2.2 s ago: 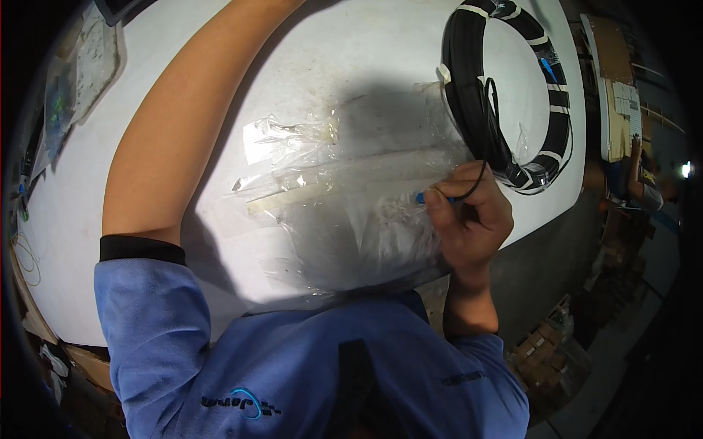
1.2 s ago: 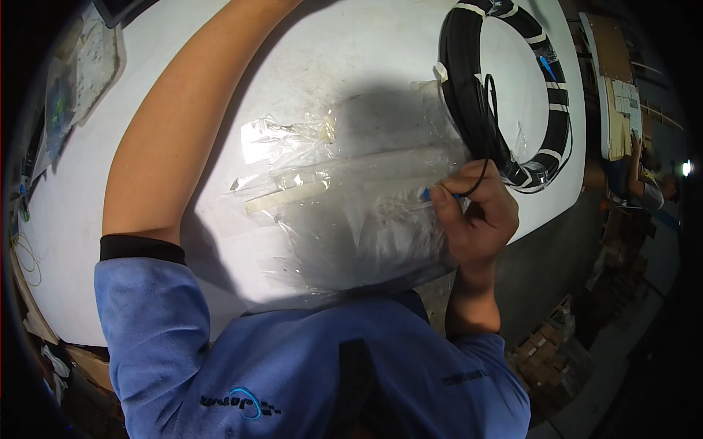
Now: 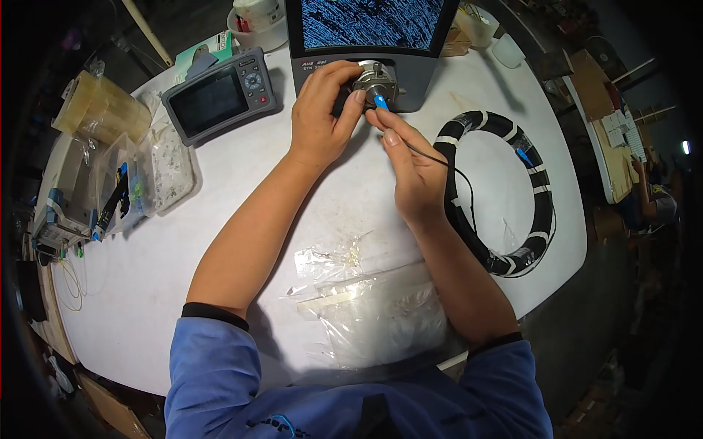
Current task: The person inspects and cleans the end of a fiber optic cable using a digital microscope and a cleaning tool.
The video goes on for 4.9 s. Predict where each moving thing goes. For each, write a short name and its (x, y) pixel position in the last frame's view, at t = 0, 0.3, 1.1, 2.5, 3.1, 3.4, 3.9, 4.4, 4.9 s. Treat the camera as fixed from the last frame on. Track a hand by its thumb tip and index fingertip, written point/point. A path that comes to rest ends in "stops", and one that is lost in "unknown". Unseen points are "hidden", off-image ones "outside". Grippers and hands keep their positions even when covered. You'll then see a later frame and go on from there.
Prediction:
left hand: (363, 92)/(360, 71) (362, 93)/(358, 71) (352, 88)/(351, 77) (344, 76)/(376, 87) (346, 72)/(377, 86) stops
right hand: (388, 134)/(377, 113) (389, 133)/(378, 112) (361, 131)/(402, 94) (352, 99)/(388, 73) (349, 100)/(392, 80) stops

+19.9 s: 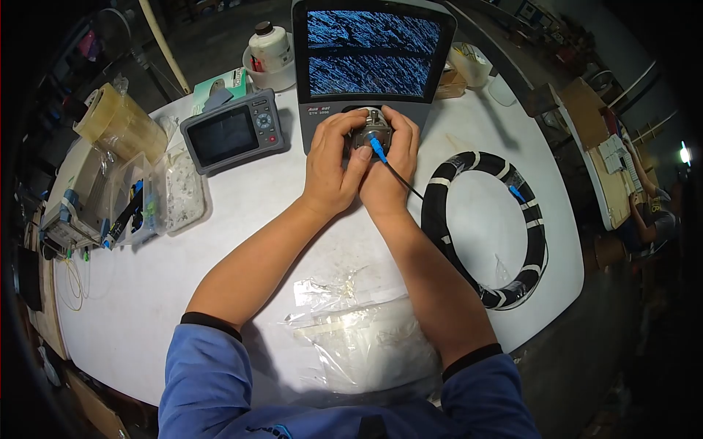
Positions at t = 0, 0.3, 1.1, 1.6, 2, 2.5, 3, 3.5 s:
left hand: (364, 149)/(361, 118) (370, 149)/(362, 120) (371, 155)/(366, 114) (371, 157)/(366, 120) (372, 154)/(364, 116) (370, 152)/(364, 117) (370, 153)/(365, 117) (377, 157)/(366, 118)

